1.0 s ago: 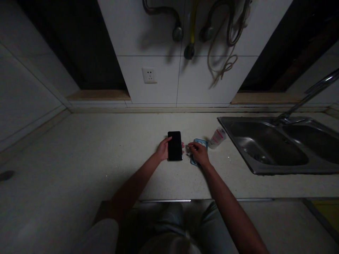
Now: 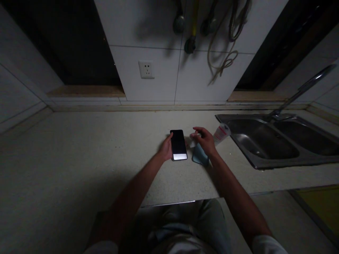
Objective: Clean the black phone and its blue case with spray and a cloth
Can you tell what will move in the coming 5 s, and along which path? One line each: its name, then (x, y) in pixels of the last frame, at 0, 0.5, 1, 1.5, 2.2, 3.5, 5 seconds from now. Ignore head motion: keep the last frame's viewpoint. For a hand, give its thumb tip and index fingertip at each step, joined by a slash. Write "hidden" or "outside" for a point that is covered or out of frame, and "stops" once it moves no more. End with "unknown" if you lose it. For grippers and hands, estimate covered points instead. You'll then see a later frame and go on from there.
small white cloth: (194, 139) (176, 134) (177, 154) (183, 135) (181, 145) (179, 137) (179, 155)
left hand: (173, 133)/(183, 135) (171, 132)/(183, 134) (166, 132)/(181, 135) (173, 133)/(187, 136) (170, 133)/(184, 136) (174, 134)/(186, 137) (170, 133)/(183, 135)
right hand: (191, 134)/(192, 129) (181, 138)/(175, 136) (181, 155)/(177, 158) (185, 138)/(180, 134) (185, 146)/(180, 146) (181, 139)/(177, 137) (180, 159)/(179, 163)

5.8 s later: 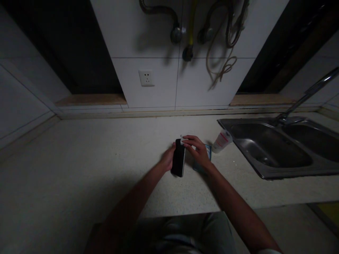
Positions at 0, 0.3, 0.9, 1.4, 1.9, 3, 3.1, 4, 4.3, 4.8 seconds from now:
small white cloth: (182, 140) (182, 142) (184, 143) (174, 148) (179, 149) (174, 176) (177, 174) (180, 161) (179, 175) (179, 181)
right hand: (186, 144)/(182, 142) (186, 143)/(181, 141) (184, 144)/(180, 141) (176, 157)/(170, 156) (184, 146)/(180, 144) (173, 171)/(171, 170) (176, 168)/(174, 167) (182, 156)/(179, 154) (177, 170)/(173, 168) (180, 180)/(178, 180)

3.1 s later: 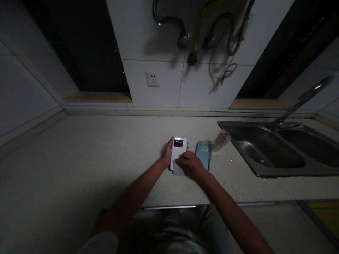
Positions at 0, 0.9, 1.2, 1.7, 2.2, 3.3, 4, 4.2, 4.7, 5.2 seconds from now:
small white cloth: (178, 169) (181, 156) (180, 169) (180, 174) (173, 168) (184, 170) (183, 170) (181, 171) (184, 169) (188, 164)
left hand: (173, 138)/(187, 143) (180, 141)/(186, 149) (178, 140)/(190, 147) (175, 139)/(188, 145) (171, 139)/(183, 142) (180, 143)/(184, 140) (177, 145)/(181, 142) (176, 145)/(180, 141) (175, 144)/(179, 140) (173, 143)/(179, 139)
right hand: (177, 163)/(175, 162) (183, 151)/(181, 150) (178, 164)/(175, 163) (181, 174)/(179, 174) (175, 169)/(175, 166) (187, 161)/(184, 163) (183, 163)/(186, 166) (183, 164)/(184, 166) (184, 162)/(187, 165) (190, 156)/(192, 159)

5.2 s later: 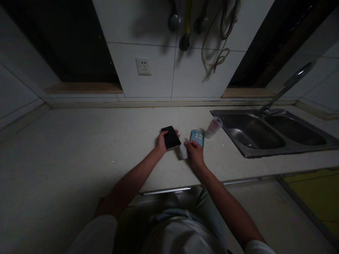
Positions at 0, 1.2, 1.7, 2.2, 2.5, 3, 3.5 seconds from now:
black phone with white back: (171, 138) hidden (178, 141) (179, 142) (181, 143) (180, 143) (179, 141)
blue phone case: (197, 140) (188, 146) (183, 143) (180, 144) (181, 146) (180, 144) (179, 142)
small white cloth: (183, 150) (195, 144) (191, 145) (191, 146) (191, 146) (191, 146) (188, 145)
right hand: (185, 142)/(187, 145) (192, 143)/(191, 141) (188, 143)/(186, 139) (186, 144)/(185, 139) (185, 146)/(185, 140) (183, 145)/(182, 142) (179, 148)/(180, 140)

